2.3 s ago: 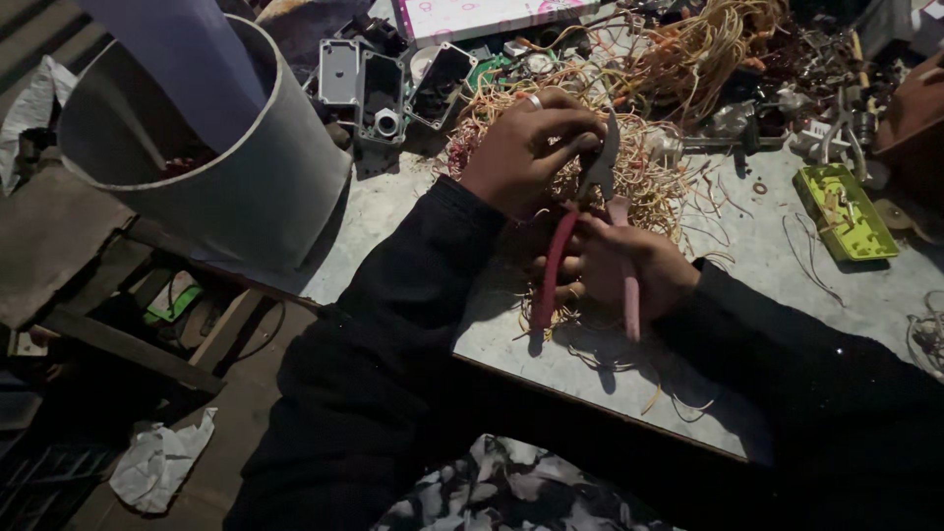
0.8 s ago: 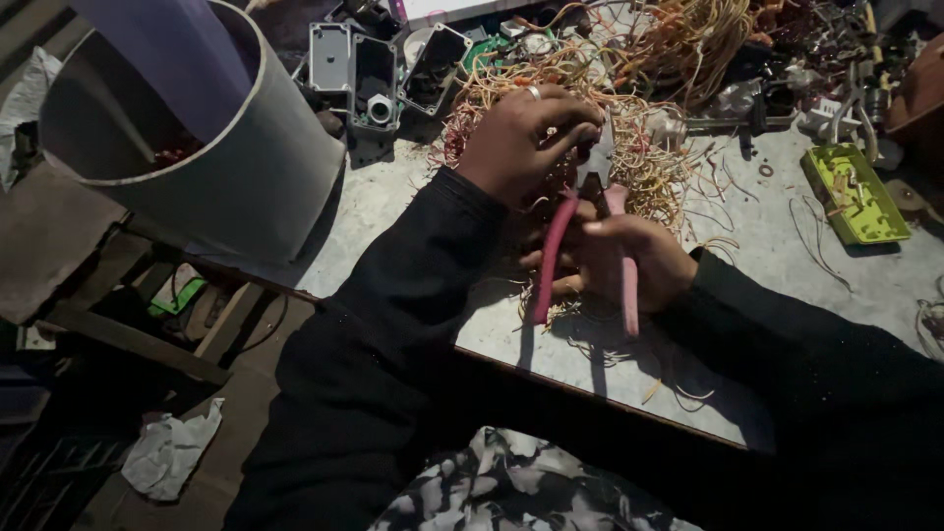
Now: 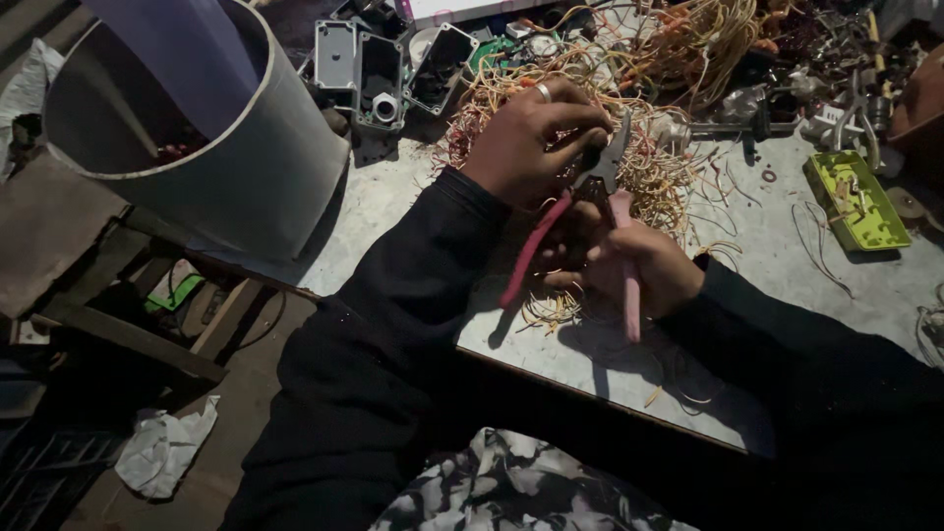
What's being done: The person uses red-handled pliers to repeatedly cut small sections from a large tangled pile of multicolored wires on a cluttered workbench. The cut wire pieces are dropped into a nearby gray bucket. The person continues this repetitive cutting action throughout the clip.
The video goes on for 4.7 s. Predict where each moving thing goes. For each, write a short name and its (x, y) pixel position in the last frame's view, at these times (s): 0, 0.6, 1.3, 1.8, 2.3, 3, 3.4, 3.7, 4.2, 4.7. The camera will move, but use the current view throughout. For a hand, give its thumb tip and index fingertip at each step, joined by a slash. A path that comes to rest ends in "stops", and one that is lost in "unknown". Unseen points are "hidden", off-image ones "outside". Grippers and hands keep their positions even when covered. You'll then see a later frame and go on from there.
left hand: (600, 136)/(604, 126) (599, 134)/(604, 124) (604, 130)/(606, 120) (600, 124)/(603, 121) (596, 134)/(604, 120) (398, 66)/(385, 31) (335, 55)/(300, 8) (534, 70)/(524, 60) (547, 92)/(551, 76) (570, 107)/(575, 87)
right hand: (598, 250)/(552, 208) (602, 247)/(557, 209) (613, 248)/(550, 202) (616, 243)/(556, 196) (597, 224)/(573, 212) (572, 214)/(553, 226) (574, 211)/(538, 231) (563, 226)/(530, 237) (573, 229)/(544, 239) (580, 225)/(551, 238)

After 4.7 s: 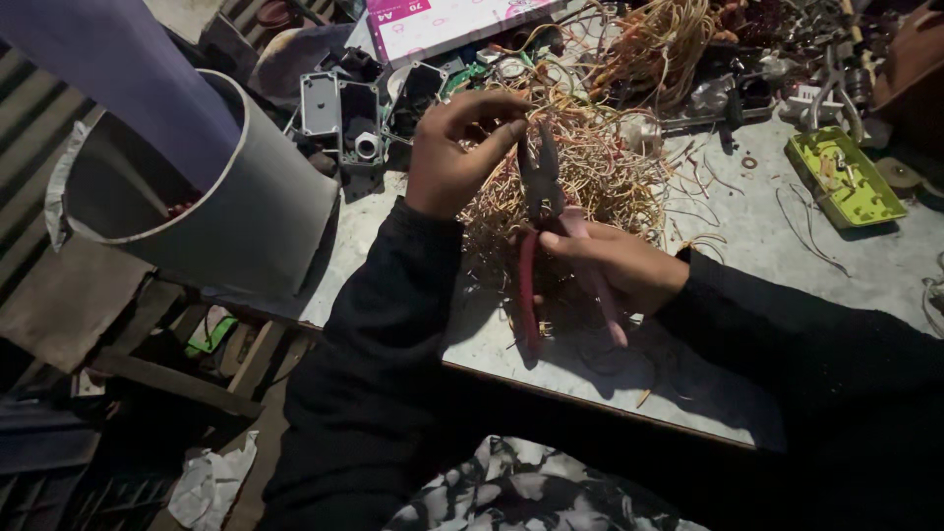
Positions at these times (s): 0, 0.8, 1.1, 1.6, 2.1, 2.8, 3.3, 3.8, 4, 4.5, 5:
left hand: (521, 126)/(524, 106) (534, 153)/(545, 133) (532, 155)/(543, 135) (413, 164)/(404, 136) (218, 144)/(184, 107) (520, 105)/(513, 96) (498, 67)/(505, 52) (519, 137)/(535, 113) (512, 137)/(531, 107) (530, 166)/(550, 146) (525, 166)/(550, 147)
right hand: (551, 235)/(532, 250) (558, 219)/(528, 223) (564, 229)/(538, 219) (553, 233)/(545, 238) (537, 249)/(524, 261) (540, 252)/(527, 264) (542, 244)/(529, 255) (546, 239)/(531, 253) (546, 244)/(529, 265) (554, 233)/(534, 241) (562, 235)/(540, 232)

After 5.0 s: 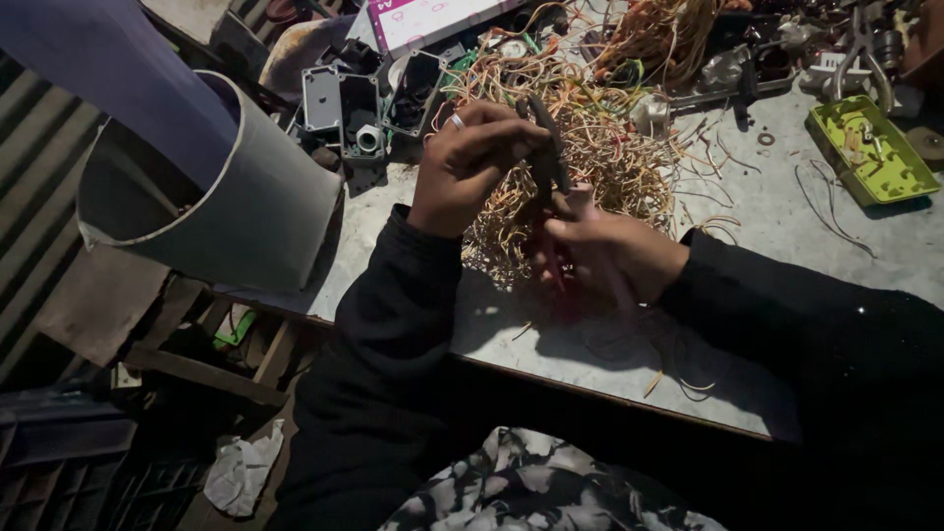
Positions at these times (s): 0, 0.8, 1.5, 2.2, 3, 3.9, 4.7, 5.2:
small clump of yellowish wires: hidden hidden hidden (439, 28) (438, 74) hidden hidden hidden
left hand: (517, 154)/(539, 134) (195, 142)/(190, 130) (486, 24)/(491, 1) (414, 35)/(418, 11) (381, 75)/(399, 16) (525, 104)/(522, 92) (536, 89)/(543, 71) (505, 93)/(517, 82)
right hand: (556, 226)/(536, 222) (545, 221)/(525, 246) (536, 241)/(524, 260) (536, 238)/(527, 258) (537, 240)/(529, 266) (541, 239)/(529, 257) stops

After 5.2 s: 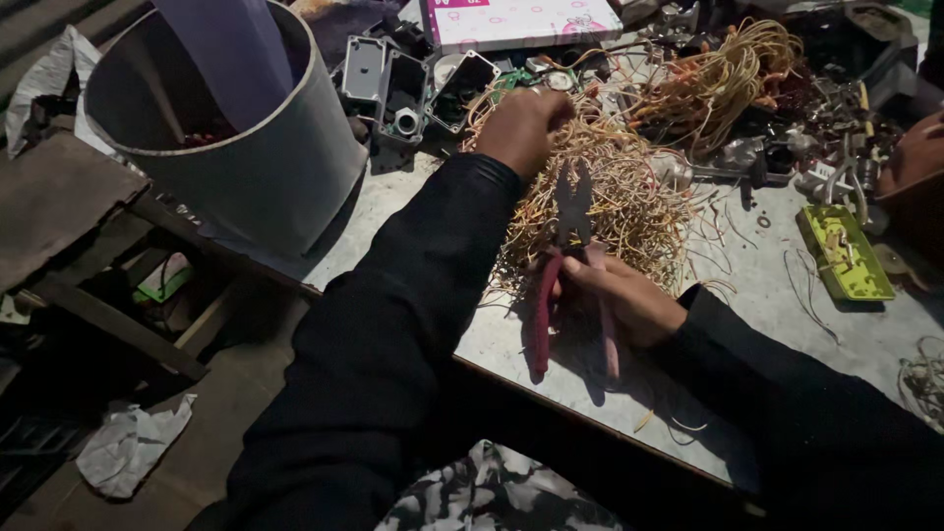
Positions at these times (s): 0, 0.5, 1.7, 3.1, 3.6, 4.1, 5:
left hand: (554, 123)/(566, 116) (581, 138)/(599, 121) (569, 190)/(589, 172) (209, 70)/(195, 53) (600, 68)/(613, 59) (593, 104)/(574, 103) (573, 123)/(578, 105)
right hand: (573, 262)/(552, 278) (579, 255)/(543, 257) (590, 256)/(554, 248) (575, 254)/(558, 264) (577, 258)/(560, 264) (574, 255)/(554, 268) (581, 264)/(544, 246)

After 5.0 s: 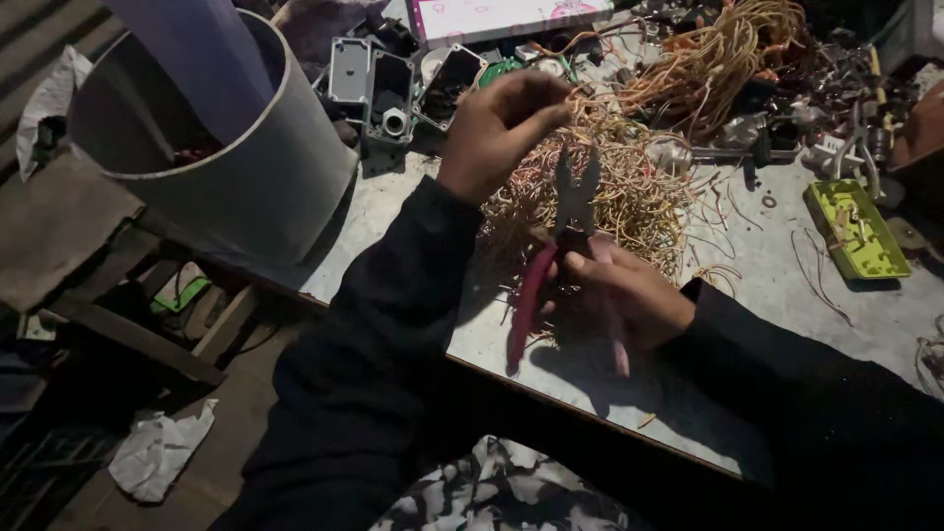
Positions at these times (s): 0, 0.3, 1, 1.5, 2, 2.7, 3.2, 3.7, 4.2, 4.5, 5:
thin wire with orange connector: hidden hidden hidden hidden hidden (586, 116) (593, 101) (598, 117) (606, 116) (607, 102) hidden
left hand: (562, 113)/(566, 93) (562, 153)/(576, 136) (568, 188)/(582, 174) (573, 192)/(585, 177) (232, 102)/(217, 92) (585, 111)/(597, 94) (590, 110)/(583, 96) (583, 130)/(580, 110) (580, 132)/(603, 106) (580, 116)/(591, 95) (569, 125)/(573, 113)
right hand: (574, 259)/(538, 240) (575, 252)/(540, 240) (583, 257)/(550, 243) (576, 253)/(569, 266) (561, 259)/(544, 274) (570, 255)/(538, 256) (570, 259)/(529, 246) (599, 230)/(567, 234) (596, 239)/(575, 251) (607, 229)/(584, 242) (595, 248)/(577, 261)

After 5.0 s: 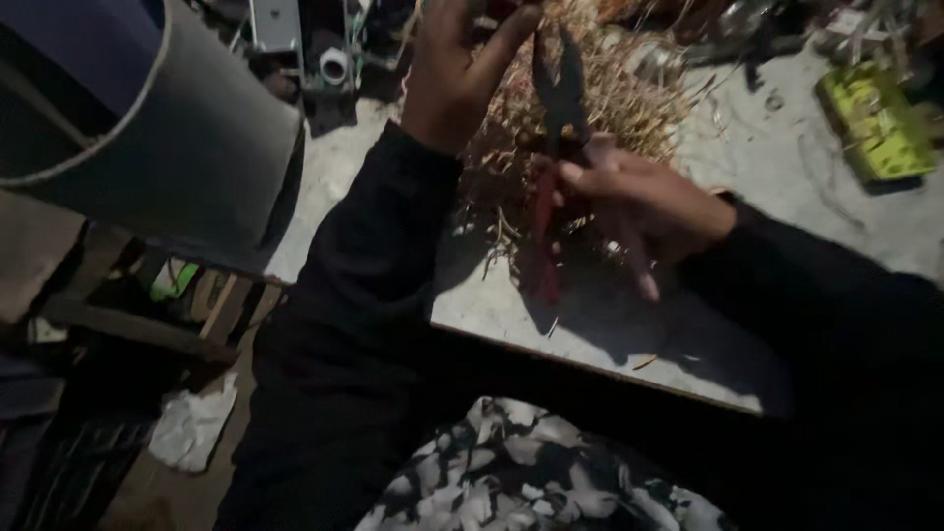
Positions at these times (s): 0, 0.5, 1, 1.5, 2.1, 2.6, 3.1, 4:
right hand: (571, 170)/(556, 187) (595, 145)/(568, 166) (582, 152)/(554, 173) (560, 165)/(544, 160) (549, 177)/(520, 179) (529, 208)/(502, 191) (532, 206)/(507, 185) (534, 191)/(509, 188)

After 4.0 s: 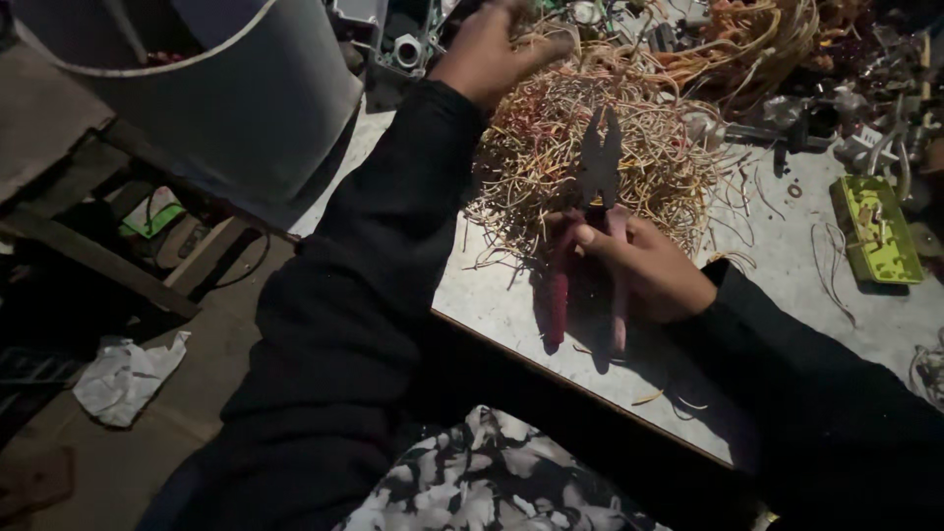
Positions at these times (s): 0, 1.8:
left hand: (554, 59)/outside outside

